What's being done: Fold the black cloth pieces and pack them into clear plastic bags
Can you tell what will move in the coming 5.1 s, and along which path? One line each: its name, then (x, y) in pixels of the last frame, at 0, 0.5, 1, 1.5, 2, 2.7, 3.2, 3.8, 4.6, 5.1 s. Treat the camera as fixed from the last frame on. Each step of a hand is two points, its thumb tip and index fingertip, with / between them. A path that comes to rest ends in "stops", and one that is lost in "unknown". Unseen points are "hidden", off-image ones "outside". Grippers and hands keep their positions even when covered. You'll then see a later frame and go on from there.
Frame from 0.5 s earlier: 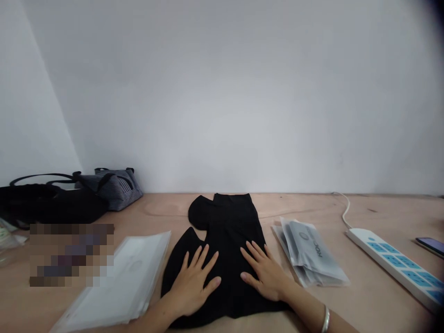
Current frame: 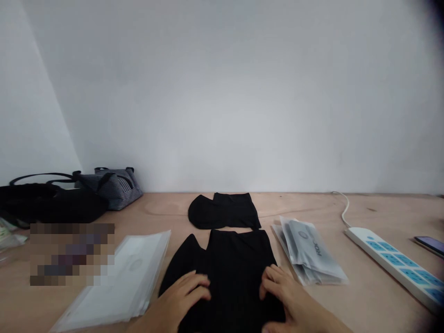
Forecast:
black cloth balaclava: (229, 282) (228, 290) (223, 263) (225, 264) (222, 262) (222, 263) (217, 263) (230, 257) (231, 260) (210, 260)
left hand: outside/(214, 299) (176, 320)/(170, 330) (198, 238)/(199, 236) (216, 268)/(213, 247) (212, 266)/(208, 247) (213, 271)/(212, 247) (190, 253)/(189, 240) (190, 245)/(182, 229) (210, 254)/(215, 241) (191, 240)/(194, 239)
right hand: (264, 332)/(262, 300) (303, 328)/(285, 323) (261, 242)/(252, 238) (247, 274)/(240, 254) (278, 276)/(267, 270) (238, 266)/(239, 245) (205, 275)/(209, 248) (199, 273)/(206, 245) (257, 256)/(259, 231) (211, 260)/(204, 237)

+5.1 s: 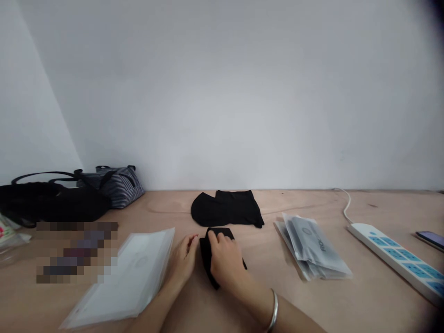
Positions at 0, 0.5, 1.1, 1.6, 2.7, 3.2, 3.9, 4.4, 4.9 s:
black cloth balaclava: (216, 257) (228, 260) (229, 260) (234, 265) (245, 263) (250, 253) (247, 262) (237, 285) (238, 286)
frosted plastic zip bag: (126, 273) (126, 273) (126, 273) (126, 273) (129, 272) (210, 269) (210, 267) (206, 262) (223, 254)
left hand: (196, 238)/(199, 237) (224, 278)/(226, 260) (221, 285)/(226, 252) (216, 248)/(220, 238) (161, 248)/(154, 261) (225, 250)/(225, 258) (227, 249)/(230, 258) (231, 255)/(236, 259) (231, 297)/(237, 264)
right hand: (217, 256)/(209, 234) (244, 287)/(228, 260) (248, 267)/(238, 257) (250, 251)/(240, 242) (245, 303)/(235, 250) (244, 259)/(240, 240) (238, 270)/(231, 248) (236, 272)/(231, 252) (255, 321)/(237, 266)

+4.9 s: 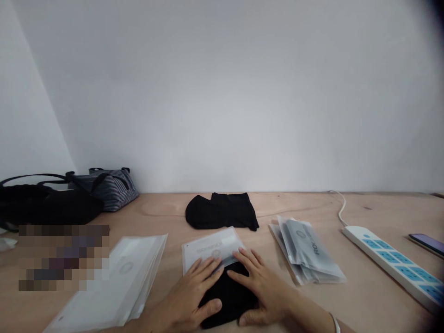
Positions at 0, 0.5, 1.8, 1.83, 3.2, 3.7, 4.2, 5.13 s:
black cloth balaclava: (229, 292) (223, 279) (220, 268) (220, 268) (226, 265) (224, 266) hidden hidden
frosted plastic zip bag: (214, 258) (217, 253) (220, 259) (220, 259) (227, 261) (225, 260) (226, 254) (309, 242)
left hand: (221, 303)/(229, 269) (221, 304)/(230, 266) (200, 286)/(211, 258) (196, 288)/(210, 256) (228, 285)/(229, 249) (225, 292)/(225, 251) (212, 265)/(224, 255) (207, 256)/(208, 243)
right hand: (245, 329)/(228, 271) (235, 284)/(228, 263) (236, 275)/(235, 264) (233, 277)/(233, 264) (238, 301)/(227, 257) (235, 300)/(224, 256) (249, 276)/(225, 252) (258, 243)/(255, 237)

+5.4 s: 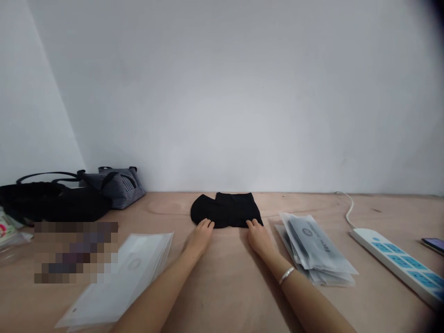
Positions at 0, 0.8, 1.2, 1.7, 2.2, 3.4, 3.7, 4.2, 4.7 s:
black cloth balaclava: (227, 211) (232, 263) (231, 277) (231, 280) (234, 289) (226, 259) (230, 258) (241, 255) (236, 257)
left hand: (213, 232)/(216, 225) (215, 258)/(218, 251) (222, 274)/(222, 252) outside (180, 309)/(188, 309) (192, 255)/(190, 239) (181, 257)/(185, 244) (231, 249)/(235, 240) (202, 251)/(205, 241)
right hand: (253, 231)/(248, 228) (252, 255)/(250, 257) (247, 278)/(245, 251) (266, 331)/(267, 311) (297, 316)/(286, 315) (226, 262)/(224, 245) (207, 279)/(210, 249) (258, 254)/(258, 240) (265, 242)/(262, 225)

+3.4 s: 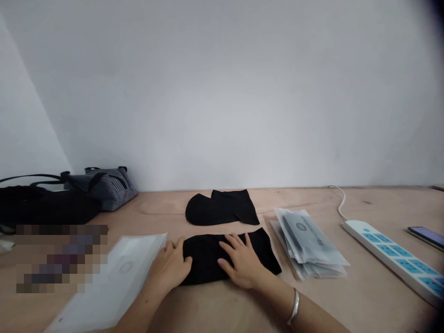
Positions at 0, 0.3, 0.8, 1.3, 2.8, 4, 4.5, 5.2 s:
black cloth balaclava: (221, 258) (224, 256) (236, 253) (231, 255) (230, 253) (225, 273) (248, 264) (245, 262)
frosted plastic zip bag: (115, 279) (115, 279) (115, 279) (115, 279) (115, 279) (115, 279) (114, 280) (142, 278)
left hand: (186, 255)/(184, 238) (175, 257)/(179, 244) (225, 247)/(230, 238) (196, 250)/(199, 240) (223, 283)/(227, 254) (219, 266)/(222, 246) (152, 263)/(143, 265) (180, 255)/(179, 265)
right hand: (221, 261)/(219, 243) (202, 279)/(205, 248) (253, 250)/(253, 237) (260, 238)/(257, 221) (239, 270)/(231, 265) (227, 275)/(222, 250) (242, 251)/(243, 248) (237, 291)/(231, 249)

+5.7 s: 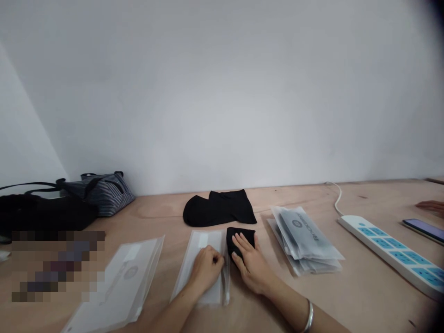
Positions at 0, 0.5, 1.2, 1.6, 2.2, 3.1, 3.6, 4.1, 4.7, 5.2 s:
black cloth balaclava: (241, 250) (236, 256) (223, 285) (226, 280) (221, 268) (217, 262) (223, 257) (224, 261) (222, 259) hidden
frosted plastic zip bag: (201, 268) (197, 268) (217, 251) (218, 250) (216, 250) (214, 256) (218, 252) (219, 258) (219, 256) (219, 253)
left hand: (219, 256)/(220, 265) (216, 254)/(221, 261) (224, 262)/(229, 264) (220, 290)/(226, 266) (214, 285)/(224, 258) (187, 285)/(201, 264) (186, 276)/(186, 287) (185, 275)/(189, 281) (219, 281)/(219, 246) (188, 244)/(198, 234)
right hand: (232, 257)/(231, 239) (227, 271)/(223, 249) (232, 276)/(234, 269) (239, 313)/(227, 263) (236, 280)/(230, 259) (227, 281)/(224, 262) (195, 282)/(197, 283) (256, 275)/(255, 281) (227, 287)/(217, 255) (234, 266)/(210, 253)

